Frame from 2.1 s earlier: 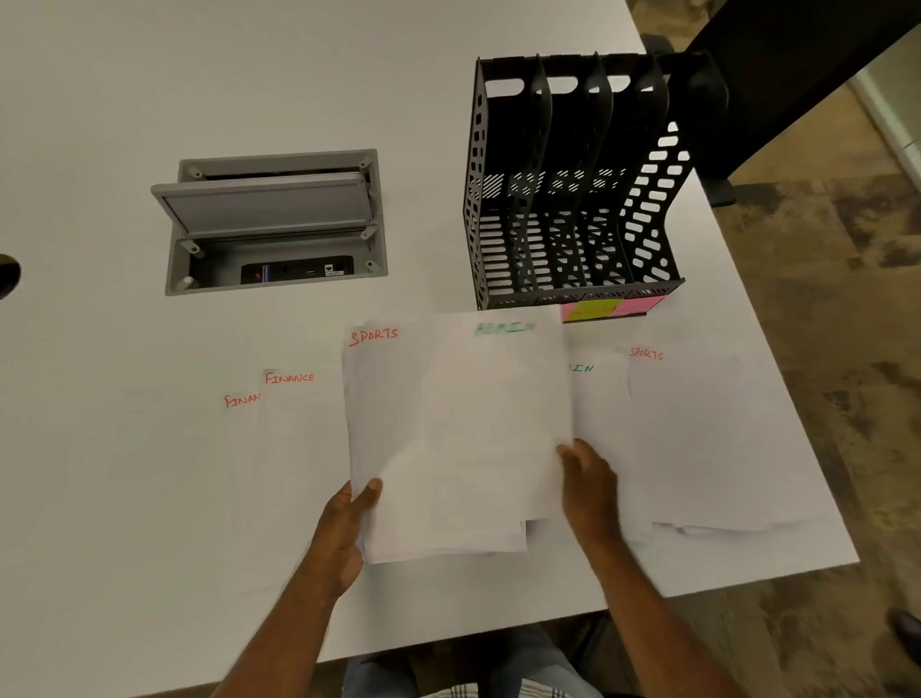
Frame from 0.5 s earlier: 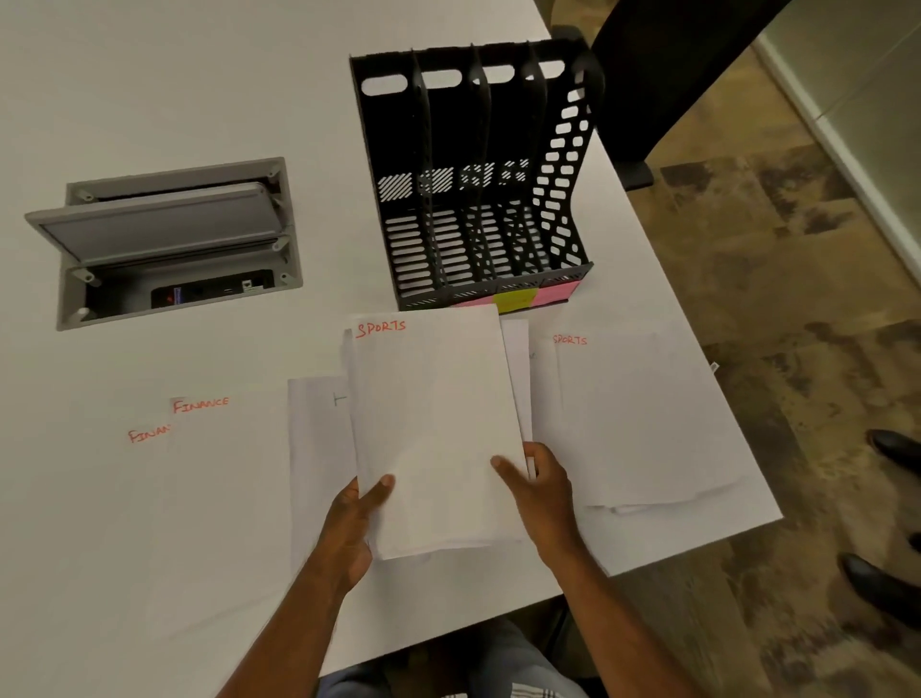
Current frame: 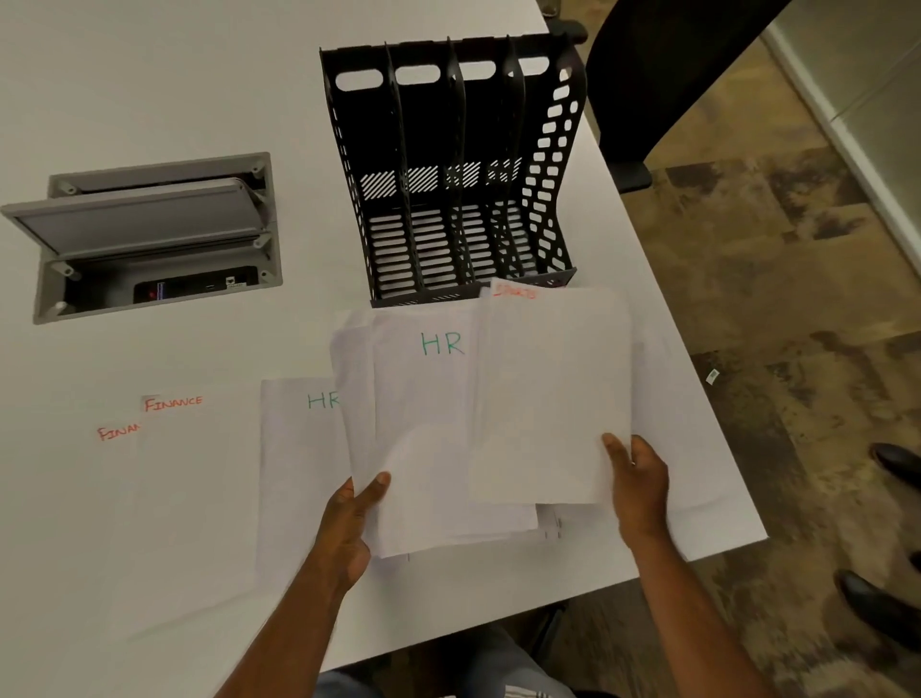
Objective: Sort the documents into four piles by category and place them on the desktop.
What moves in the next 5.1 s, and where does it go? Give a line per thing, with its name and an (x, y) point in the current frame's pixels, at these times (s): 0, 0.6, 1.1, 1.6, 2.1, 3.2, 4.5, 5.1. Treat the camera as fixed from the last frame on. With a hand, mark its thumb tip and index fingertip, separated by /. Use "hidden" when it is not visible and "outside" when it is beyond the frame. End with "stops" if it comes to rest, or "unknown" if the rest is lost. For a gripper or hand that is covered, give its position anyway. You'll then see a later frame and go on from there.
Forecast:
stack of mixed documents: (420, 432) (425, 435) (449, 433) (387, 447) (267, 475) (142, 505) (15, 516) (123, 523)
sheet labeled SPORTS: (551, 393) (523, 399) (624, 421) stops
sheet labeled ADMIN: hidden hidden (466, 421) (426, 424) (496, 440) (517, 430) stops
sheet labeled HR: hidden hidden hidden hidden (230, 483) (252, 497) (185, 522) (185, 522)
sheet labeled FINANCE: hidden hidden hidden hidden hidden (250, 472) (320, 448) hidden
left hand: (386, 478)/(385, 467) (399, 474)/(401, 464) (385, 483)/(386, 474) (339, 498)/(346, 486) (205, 542)/(218, 530) (63, 573)/(85, 567) outside/(37, 573) (42, 590)/(75, 580)
right hand: (609, 434)/(603, 440) (605, 439)/(592, 439) (652, 471)/(681, 462) (489, 442)/(494, 456) (523, 481)/(532, 480) (366, 508)/(395, 494) (298, 489)/(302, 484) (216, 509)/(221, 508)

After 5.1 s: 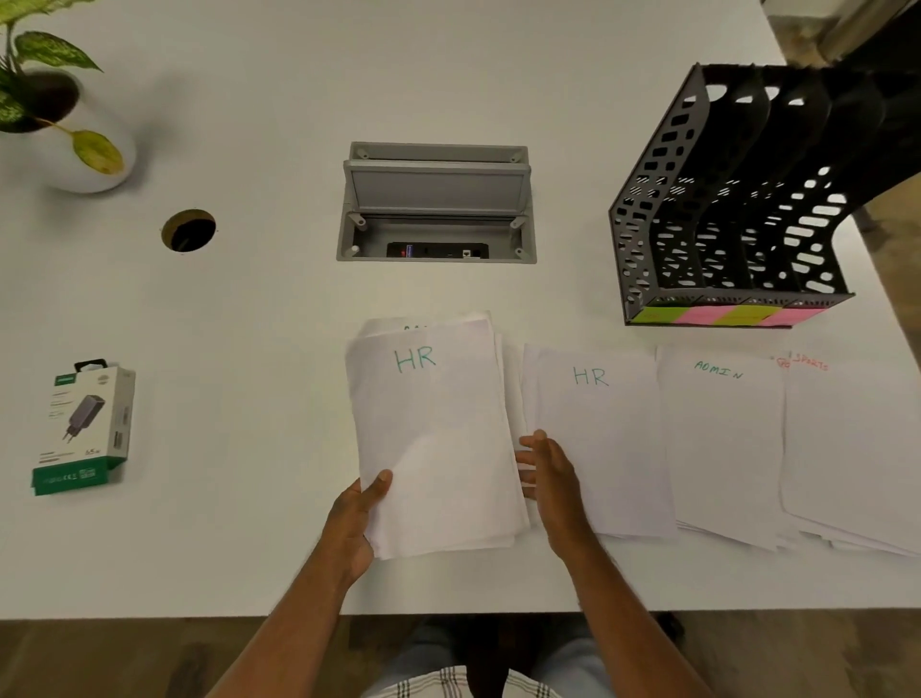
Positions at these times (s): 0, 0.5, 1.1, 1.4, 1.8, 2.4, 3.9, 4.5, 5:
stack of mixed documents: (436, 436) (475, 436) (453, 423) (471, 425) (527, 424) (669, 417) (465, 412) (628, 425) (627, 421)
sheet labeled HR: (436, 436) (506, 431) (614, 438) (646, 413) (646, 413) (646, 413) (646, 413) hidden hidden
sheet labeled FINANCE: hidden (403, 409) (447, 427) (464, 428) (520, 429) (669, 422) hidden (475, 437) (475, 437)
sheet labeled ADMIN: hidden hidden hidden hidden hidden (654, 306) (462, 408) (642, 414) (752, 432)
sheet labeled FINANCE: hidden hidden hidden hidden hidden hidden hidden (557, 378) (614, 422)
left hand: (387, 473)/(389, 474) (427, 473)/(427, 471) (414, 469)/(413, 466) (429, 466)/(426, 465) (486, 461)/(478, 457) (618, 440)/(605, 437) (429, 451)/(425, 448) (592, 453)/(581, 449) (596, 453)/(588, 446)
right hand: (531, 440)/(523, 442) (556, 456)/(566, 487) (654, 470)/(647, 478) (622, 463)/(633, 454) (603, 456)/(615, 476) (788, 456)/(805, 478) (553, 430)/(552, 424) (732, 449)/(739, 476) (835, 476)/(826, 465)

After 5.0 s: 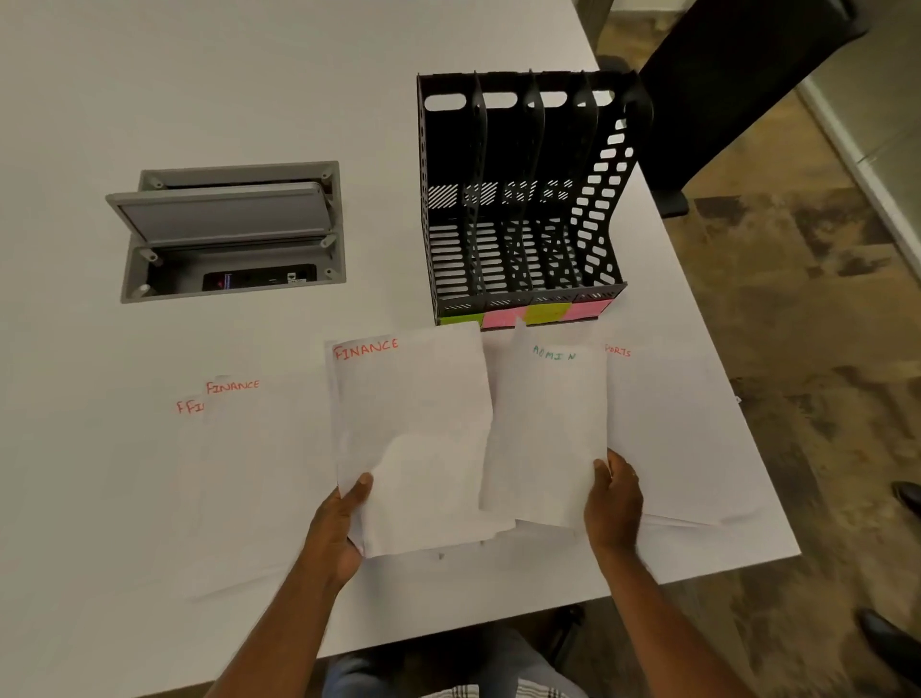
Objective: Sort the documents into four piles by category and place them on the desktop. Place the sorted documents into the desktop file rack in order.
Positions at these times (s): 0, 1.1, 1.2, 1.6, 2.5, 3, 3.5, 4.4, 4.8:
stack of mixed documents: (413, 439) (205, 482) (176, 480) (143, 475) hidden hidden hidden hidden hidden
sheet labeled ADMIN: (547, 429) (527, 447) (527, 447) (527, 447) (527, 447) hidden hidden hidden hidden
sheet labeled FINANCE: (413, 439) (337, 421) (335, 417) (285, 461) (252, 472) hidden hidden hidden hidden
sheet labeled HR: hidden (210, 481) (181, 479) (148, 474) (382, 465) hidden hidden hidden hidden
pile of FINANCE papers: (263, 478) (263, 478) (263, 478) (263, 478) (263, 478) (291, 472) (277, 449) (255, 420) (299, 422)
left hand: (372, 480)/(378, 470) (169, 520)/(196, 506) (130, 529)/(162, 510) (86, 534)/(119, 510) (228, 498)/(208, 485) (216, 483)/(214, 486) (173, 468)/(180, 457) (175, 455)/(182, 429) (194, 451)/(183, 415)
right hand: (604, 465)/(605, 454) (394, 463)/(387, 472) (380, 466)/(373, 471) (316, 499)/(313, 500) (410, 498)/(430, 453) (343, 529)/(355, 495) (349, 519)/(355, 497) (236, 435)/(256, 410) (293, 456)/(308, 427)

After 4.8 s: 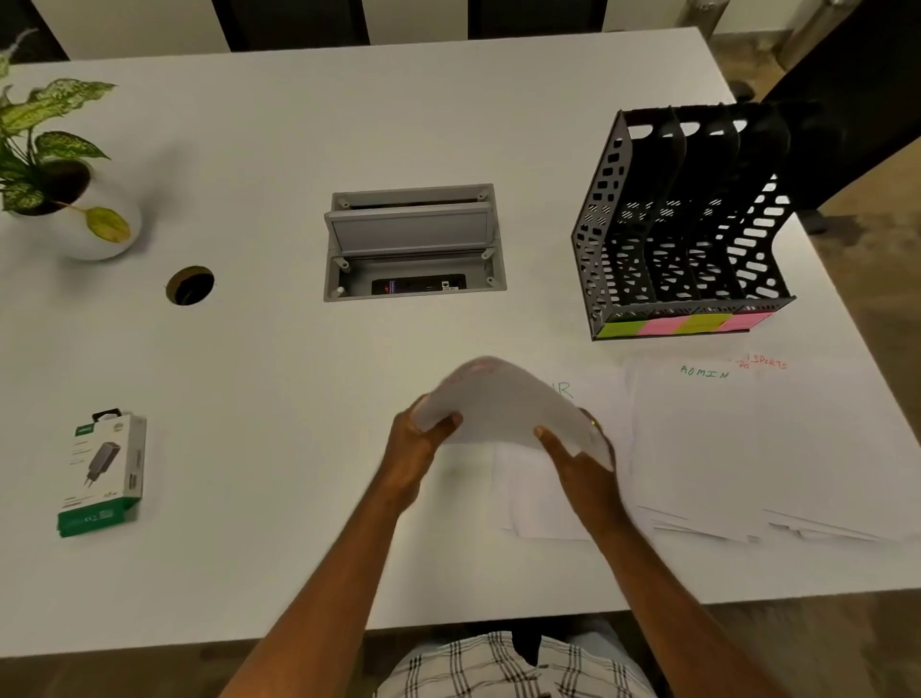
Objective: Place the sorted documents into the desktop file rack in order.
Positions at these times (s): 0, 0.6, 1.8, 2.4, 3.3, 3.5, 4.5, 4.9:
pile of FINANCE papers: (504, 406) (512, 415) (673, 339) (805, 202) (711, 252) stops
pile of HR papers: (554, 482) (554, 482) (554, 482) (554, 482) (554, 482) (554, 482) (572, 450) (559, 420)
left hand: (462, 417)/(453, 387) (468, 422)/(464, 399) (646, 299)/(650, 301) (663, 316)/(667, 302) (638, 318)/(644, 307) (577, 370)/(568, 362) (551, 441)/(540, 437) (532, 414)/(531, 407)
right hand: (538, 427)/(552, 404) (546, 431)/(557, 403) (760, 374)/(742, 347) (862, 233)/(853, 229) (750, 272)/(764, 256) (727, 341)/(736, 317) (608, 489)/(601, 466) (630, 430)/(648, 415)

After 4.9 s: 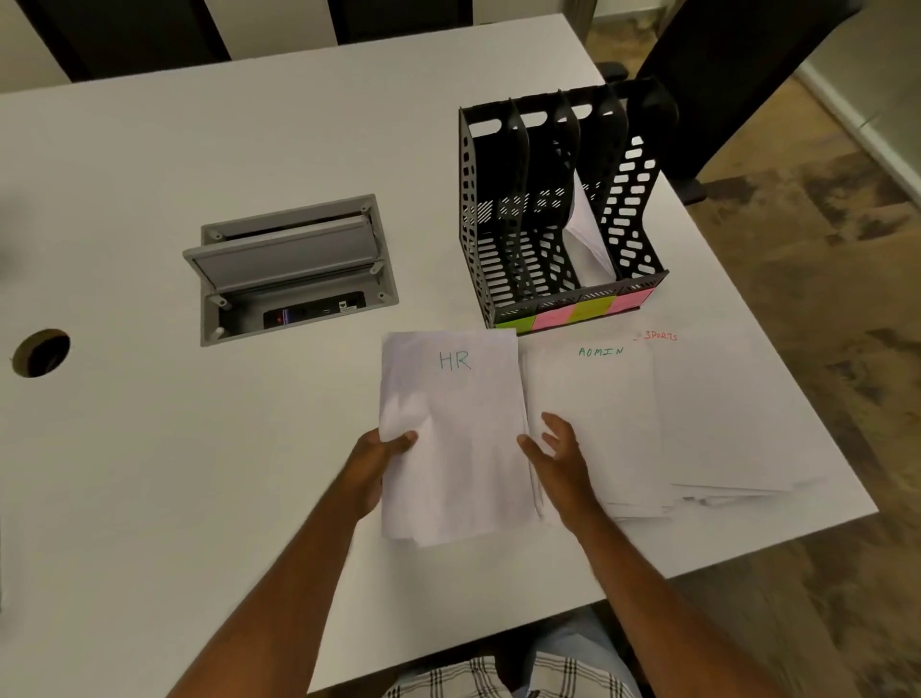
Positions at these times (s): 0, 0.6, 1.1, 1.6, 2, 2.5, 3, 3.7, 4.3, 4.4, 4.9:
pile of HR papers: (455, 435) (446, 398) (479, 401) (470, 403) (472, 409) (461, 408) (480, 368) (533, 191) (499, 235) stops
left hand: (415, 438)/(418, 429) (420, 415)/(413, 395) (442, 425)/(436, 393) (434, 414)/(426, 382) (430, 416)/(428, 396) (417, 407)/(417, 386) (425, 352)/(430, 337) (500, 311)/(500, 287) (492, 348)/(492, 309) (494, 358)/(485, 324) (556, 414)/(543, 418)
right hand: (518, 436)/(540, 414) (493, 405)/(498, 396) (505, 423)/(514, 394) (504, 411)/(516, 395) (508, 417)/(514, 394) (520, 419)/(519, 408) (535, 394)/(535, 388) (564, 244)/(569, 204) (550, 283)/(552, 271) (566, 325)/(567, 311) (577, 476)/(586, 444)

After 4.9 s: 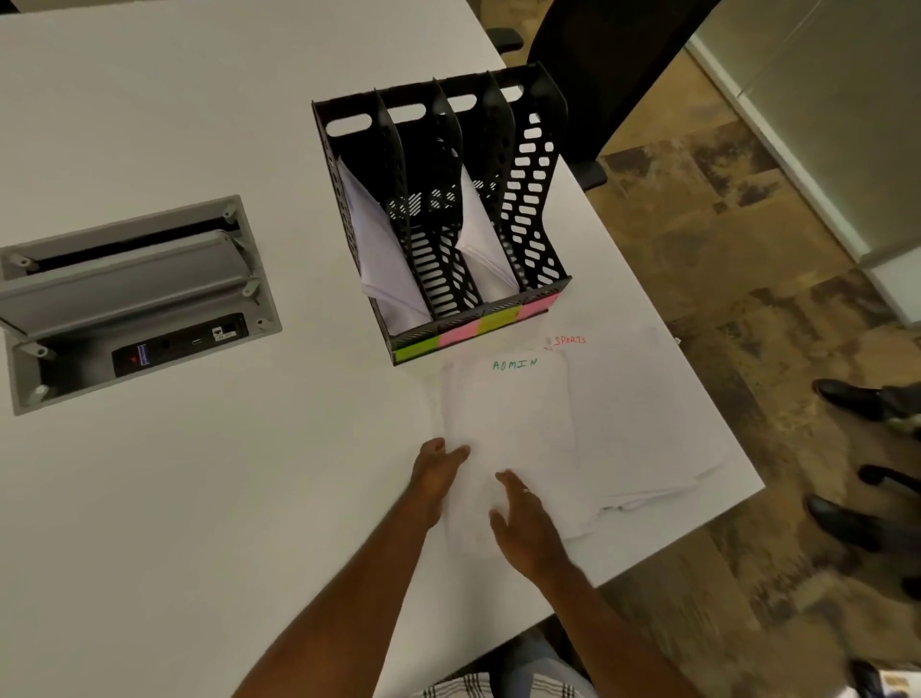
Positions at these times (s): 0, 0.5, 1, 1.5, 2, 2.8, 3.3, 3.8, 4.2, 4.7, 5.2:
pile of ADMIN papers: (511, 443) (524, 449) (485, 474) (502, 423) (484, 443) (465, 428) (619, 193) (607, 128) (532, 211) stops
left hand: (467, 447)/(455, 447) (463, 452)/(459, 441) (411, 474)/(409, 460) (447, 435)/(431, 409) (427, 446)/(432, 423) (426, 438)/(418, 421) (478, 330)/(479, 308) (481, 347)/(467, 309) (479, 349)/(468, 311) (514, 391)/(502, 364) (568, 409)/(539, 410)
right hand: (494, 511)/(501, 472) (530, 484)/(522, 460) (523, 428)/(532, 404) (522, 414)/(523, 402) (524, 437)/(515, 425) (507, 446)/(499, 421) (634, 280)/(643, 252) (625, 208)/(629, 196) (554, 241)/(562, 224) (614, 346)/(625, 328) (663, 401)/(688, 398)

